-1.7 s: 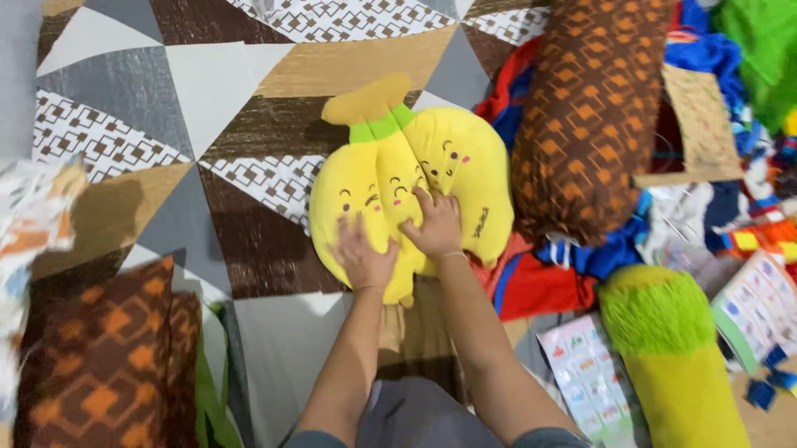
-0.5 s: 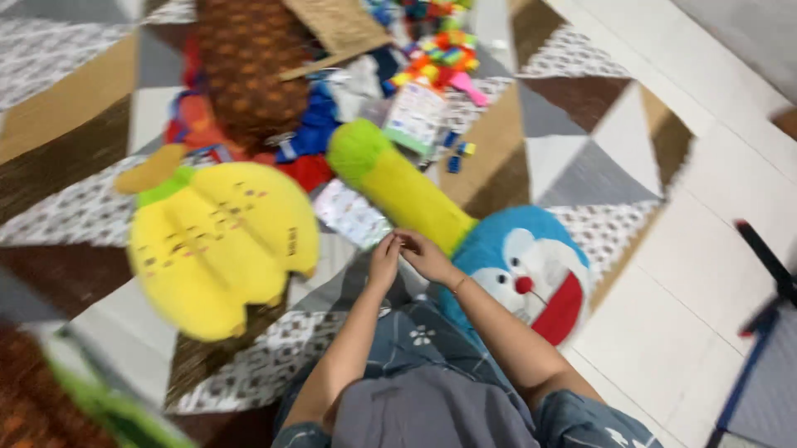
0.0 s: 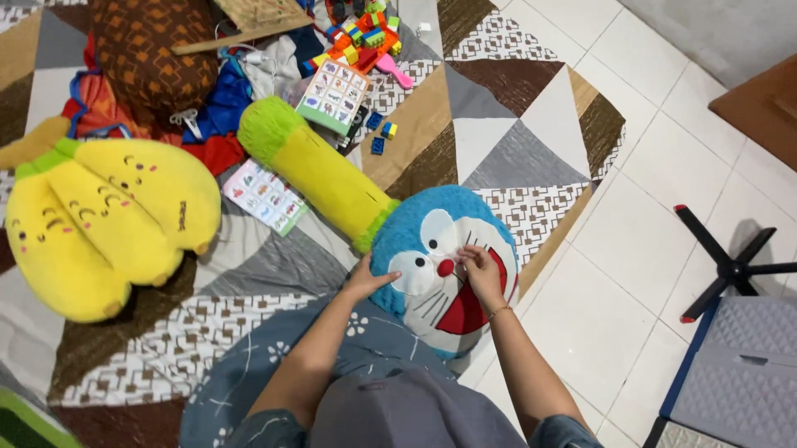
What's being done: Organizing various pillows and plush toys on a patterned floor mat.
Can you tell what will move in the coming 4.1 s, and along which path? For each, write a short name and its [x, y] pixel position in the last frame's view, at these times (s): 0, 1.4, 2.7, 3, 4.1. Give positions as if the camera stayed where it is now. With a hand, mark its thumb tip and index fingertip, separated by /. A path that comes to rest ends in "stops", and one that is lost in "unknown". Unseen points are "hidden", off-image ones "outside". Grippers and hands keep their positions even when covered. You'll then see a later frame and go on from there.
yellow banana bunch plush: [110, 221] [110, 221] [110, 221] [110, 221] [141, 227]
round blue Doraemon pillow: [442, 268] outside outside outside outside
right hand: [464, 256]/[460, 248] outside outside [88, 286]/[86, 277] [203, 264]/[203, 254]

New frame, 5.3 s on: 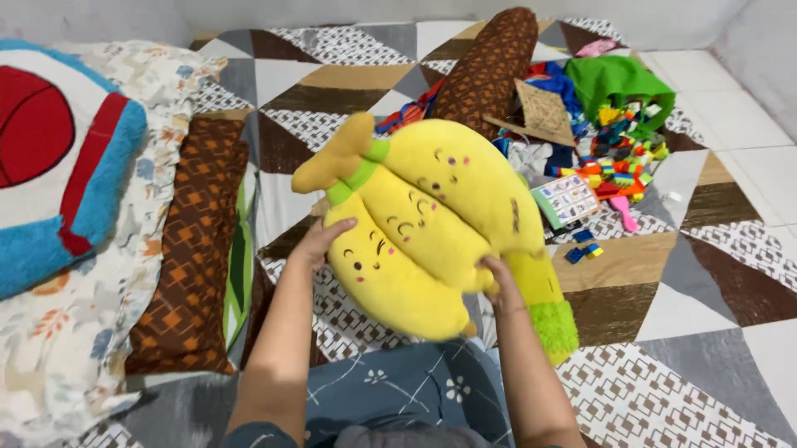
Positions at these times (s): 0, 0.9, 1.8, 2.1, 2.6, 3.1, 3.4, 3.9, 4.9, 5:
yellow banana bunch plush: [421, 227] [379, 238] [390, 211] [430, 235] [446, 219] [415, 234] [380, 202] [7, 71] outside outside
left hand: [353, 222]/[351, 215] [334, 234]/[338, 230] [347, 184]/[330, 160] [418, 211]/[394, 159] [447, 304]/[411, 235] [404, 260]/[404, 253] [350, 256]/[356, 243] outside [83, 253]/[66, 234] [172, 243]/[170, 226]
right hand: [489, 267]/[482, 256] [487, 157]/[541, 129] [399, 242]/[413, 210] [473, 235]/[453, 205] [449, 230]/[461, 184] [472, 273]/[445, 275] [462, 222]/[442, 214] [129, 50]/[109, 39] [296, 210]/[292, 207] [331, 221]/[326, 218]

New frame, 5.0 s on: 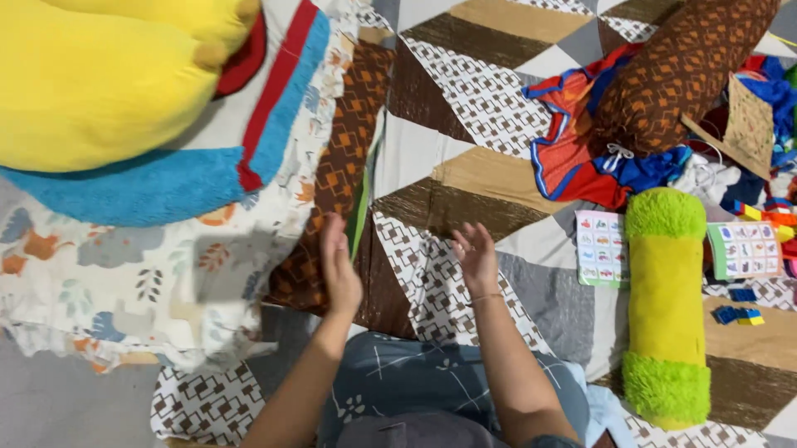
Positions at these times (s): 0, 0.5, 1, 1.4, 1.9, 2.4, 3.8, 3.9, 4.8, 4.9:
brown patterned bolster: [682, 68] [682, 68] [682, 68] [671, 77] [667, 121] [598, 246] [664, 282] [676, 285] [683, 281] [684, 278]
left hand: [340, 241]/[336, 215] [483, 259]/[486, 247] [522, 290]/[508, 242] [509, 295]/[498, 246] [508, 297]/[494, 251] [567, 311]/[531, 270] [637, 390]/[611, 344] [640, 394]/[610, 346] [633, 400]/[607, 347] [634, 402]/[605, 347]
right hand: [484, 231]/[474, 222] [523, 257]/[512, 248] [591, 209]/[617, 205] [623, 156]/[633, 151] [627, 219]/[624, 222] [639, 311]/[671, 299] [719, 410]/[725, 402] [715, 409]/[726, 398] [646, 404]/[657, 396] [643, 401]/[657, 400]

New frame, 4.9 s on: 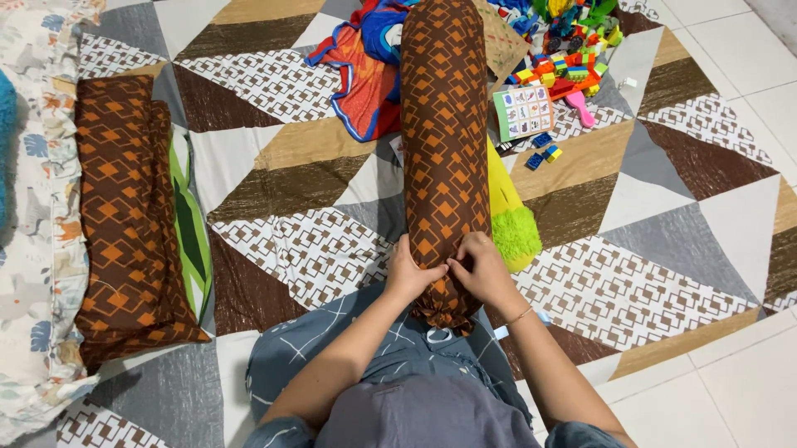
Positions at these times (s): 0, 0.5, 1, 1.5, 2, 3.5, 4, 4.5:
brown patterned bolster: [445, 156] [452, 182] [466, 198] [504, 197] [437, 185] [194, 195] stops
yellow-green furry bolster: [504, 199] [504, 199] [504, 199] [504, 199] [504, 199] [504, 199] [504, 199] [463, 202]
left hand: [446, 269]/[415, 238] [438, 335]/[449, 304] [417, 297]/[414, 289] [387, 264]/[381, 267] [341, 303]/[323, 277] [244, 290]/[234, 276] [398, 226]/[403, 216] [429, 234]/[427, 225]
right hand: [450, 264]/[458, 258] [481, 216]/[486, 192] [542, 157]/[544, 158] [600, 198]/[580, 201] [492, 203]/[487, 193] [312, 226]/[315, 204] [423, 229]/[439, 205] [475, 228]/[483, 195]

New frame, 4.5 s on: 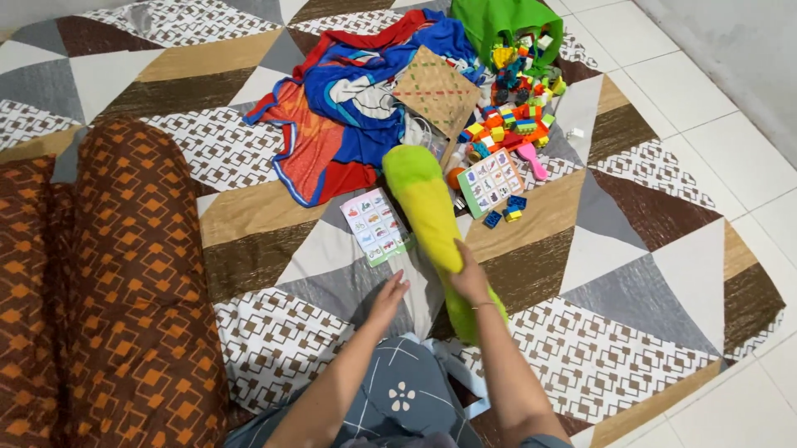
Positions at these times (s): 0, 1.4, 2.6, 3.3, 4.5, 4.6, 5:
yellow-green furry bolster: [440, 239] [138, 282] [115, 269] stops
light blue plush bag: [461, 377] hidden [422, 357] [421, 366] [422, 432] [428, 435] [402, 405]
left hand: [406, 282]/[404, 271] [128, 341]/[84, 327] [388, 315]/[384, 300] [403, 338]/[402, 311] [399, 347]/[397, 335] [391, 337]/[393, 321] [388, 344]/[370, 310]
right hand: [454, 272]/[458, 236] [151, 343]/[165, 300] [393, 304]/[387, 294] [428, 335]/[420, 315] [451, 329]/[459, 306] [458, 325]/[469, 301] [418, 347]/[427, 325]

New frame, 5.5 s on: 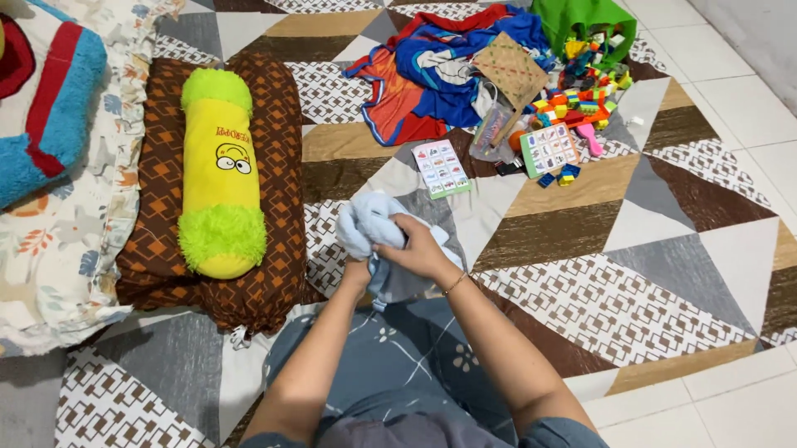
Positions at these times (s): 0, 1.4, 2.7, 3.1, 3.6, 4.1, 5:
light blue plush bag: [392, 243] [287, 207] outside outside [275, 447] outside outside
small round light blue plush: hidden hidden hidden hidden [360, 435] outside hidden
left hand: [380, 246]/[372, 234] [283, 240]/[307, 243] outside outside outside outside outside
right hand: [378, 247]/[385, 226] [271, 168]/[280, 137] outside outside outside outside unknown

